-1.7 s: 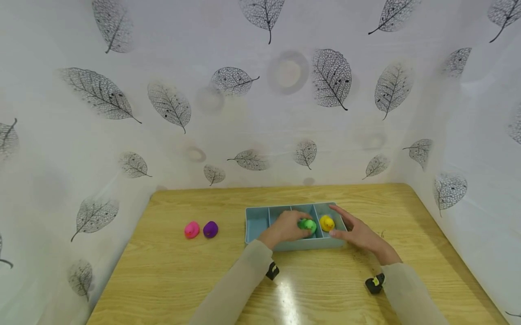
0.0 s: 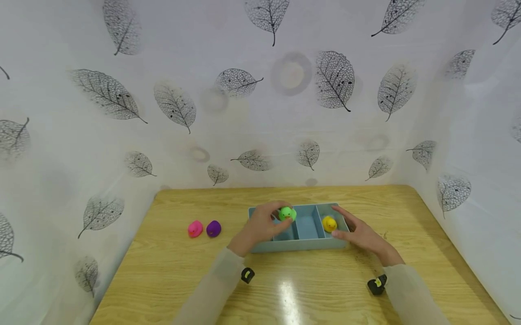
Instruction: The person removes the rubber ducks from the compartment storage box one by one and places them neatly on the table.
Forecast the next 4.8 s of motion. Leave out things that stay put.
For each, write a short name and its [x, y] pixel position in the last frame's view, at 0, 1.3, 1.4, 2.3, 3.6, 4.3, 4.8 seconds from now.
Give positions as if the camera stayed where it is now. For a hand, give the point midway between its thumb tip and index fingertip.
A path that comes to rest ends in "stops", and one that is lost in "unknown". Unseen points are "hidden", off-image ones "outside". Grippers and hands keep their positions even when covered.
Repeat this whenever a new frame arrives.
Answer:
green rubber duck: [287, 214] [235, 210] [231, 211] [192, 214] [179, 225] stops
left hand: [292, 217] [237, 211] [233, 211] [191, 214] [177, 224] stops

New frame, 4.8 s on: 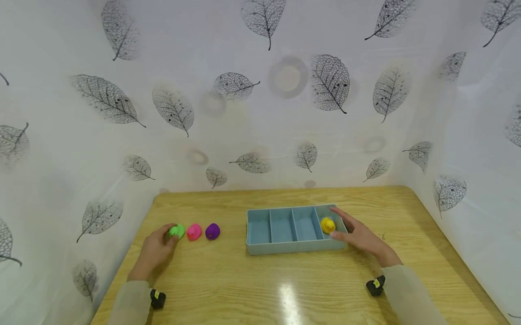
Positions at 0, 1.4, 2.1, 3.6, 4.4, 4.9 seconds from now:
left hand: [176, 232] [179, 215] [224, 203] [305, 214] [319, 215] [326, 216]

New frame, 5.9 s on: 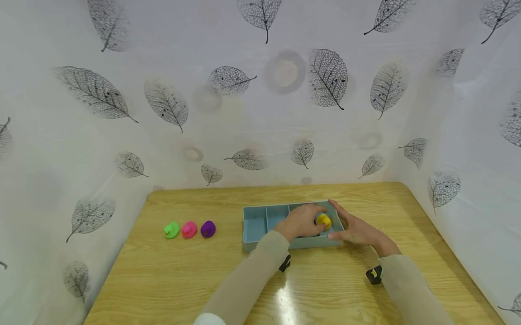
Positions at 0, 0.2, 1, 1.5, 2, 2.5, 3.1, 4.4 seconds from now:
yellow rubber duck: [324, 221] [324, 221] [325, 221] [327, 221] [328, 222] [328, 219] [324, 210] [264, 196]
left hand: [327, 219] [328, 219] [328, 222] [330, 223] [332, 224] [335, 222] [330, 208] [263, 195]

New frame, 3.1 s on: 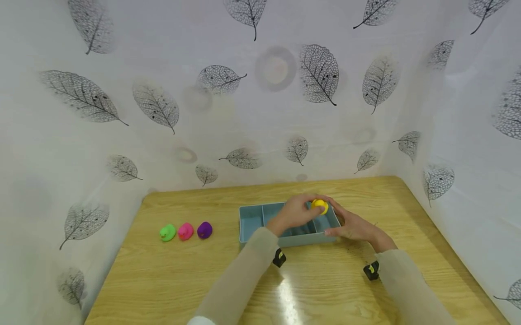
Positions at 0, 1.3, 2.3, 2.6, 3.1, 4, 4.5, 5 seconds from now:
yellow rubber duck: [320, 207] [259, 195] [207, 200] [196, 204] [172, 212] [150, 224] [150, 231] [151, 234]
left hand: [326, 204] [258, 194] [205, 200] [193, 203] [170, 211] [149, 222] [148, 229] [149, 232]

